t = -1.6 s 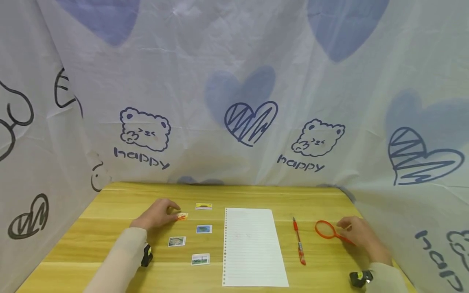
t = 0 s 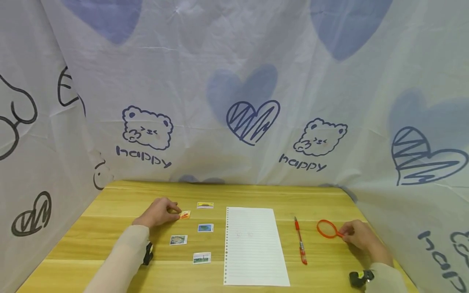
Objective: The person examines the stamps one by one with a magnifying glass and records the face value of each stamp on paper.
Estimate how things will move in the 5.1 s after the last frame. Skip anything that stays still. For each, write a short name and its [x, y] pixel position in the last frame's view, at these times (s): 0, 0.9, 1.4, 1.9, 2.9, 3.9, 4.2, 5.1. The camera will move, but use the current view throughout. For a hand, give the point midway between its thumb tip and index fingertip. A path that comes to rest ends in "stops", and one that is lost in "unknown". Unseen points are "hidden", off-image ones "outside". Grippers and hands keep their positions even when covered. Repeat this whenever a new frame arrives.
red magnifying glass: [333, 232] [308, 214] [281, 208] [258, 207] [227, 208] [206, 210] [203, 210] [197, 213]
right hand: [334, 231] [311, 215] [286, 208] [264, 204] [235, 204] [216, 206] [213, 207] [207, 210]

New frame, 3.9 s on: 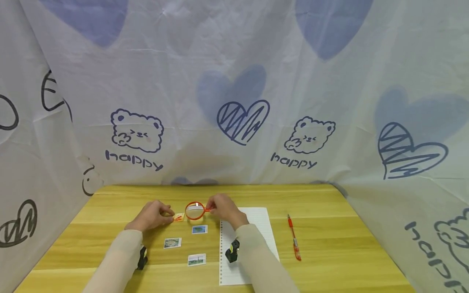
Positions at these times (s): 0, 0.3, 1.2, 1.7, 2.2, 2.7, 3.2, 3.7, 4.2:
red magnifying glass: [199, 211] [196, 212] [190, 214] [190, 214] [191, 214] [189, 215] [189, 216] [189, 213] [202, 208]
right hand: [210, 207] [207, 208] [201, 211] [200, 211] [201, 211] [200, 211] [200, 211] [200, 209] [212, 204]

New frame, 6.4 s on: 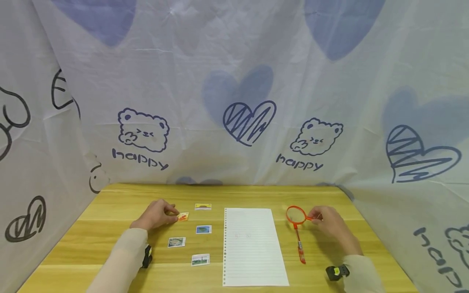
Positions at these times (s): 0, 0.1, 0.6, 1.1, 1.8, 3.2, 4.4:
red magnifying glass: [301, 216] [304, 217] [313, 221] [322, 224] [329, 227] stops
left hand: [180, 213] [180, 213] [180, 214] [180, 213] [180, 214] [180, 214] [201, 211]
right hand: [304, 217] [307, 218] [315, 222] [324, 224] [330, 227] [332, 229] [312, 217]

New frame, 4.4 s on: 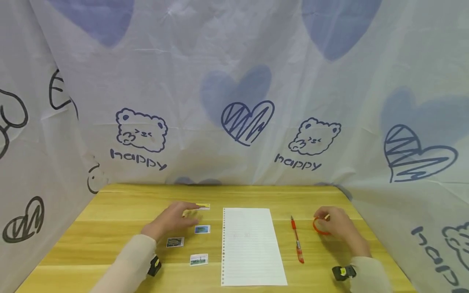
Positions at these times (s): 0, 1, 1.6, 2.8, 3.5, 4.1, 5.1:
red pen: [297, 239] [297, 239] [296, 240] [283, 204] [284, 205] [283, 216] [277, 220]
left hand: [200, 211] [229, 238] stops
right hand: [310, 216] [291, 222] [290, 222] [283, 210] [274, 216] [264, 221] [259, 227]

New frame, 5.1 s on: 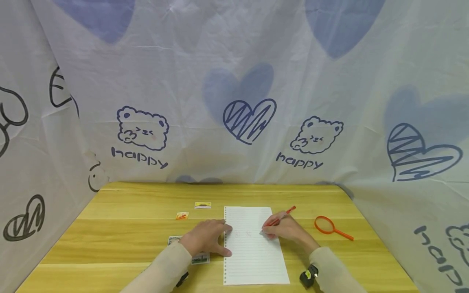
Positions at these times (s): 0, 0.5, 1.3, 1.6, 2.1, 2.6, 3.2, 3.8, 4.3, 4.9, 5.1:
red pen: [278, 219] [278, 219] [280, 220] [281, 220] [280, 220] [286, 217] [295, 221] [299, 233] [299, 236] stops
right hand: [260, 226] [260, 224] [262, 225] [262, 225] [263, 224] [269, 220] [282, 213] [291, 215] stops

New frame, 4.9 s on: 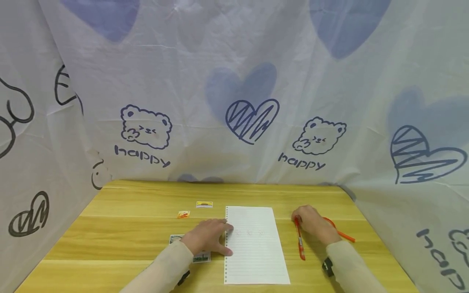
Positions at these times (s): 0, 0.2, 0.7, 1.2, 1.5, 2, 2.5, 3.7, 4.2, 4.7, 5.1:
right hand: [291, 216] [291, 216] [292, 218] [292, 218] [291, 217] [290, 218] [294, 214] [319, 220] [327, 222] [331, 225] [333, 227]

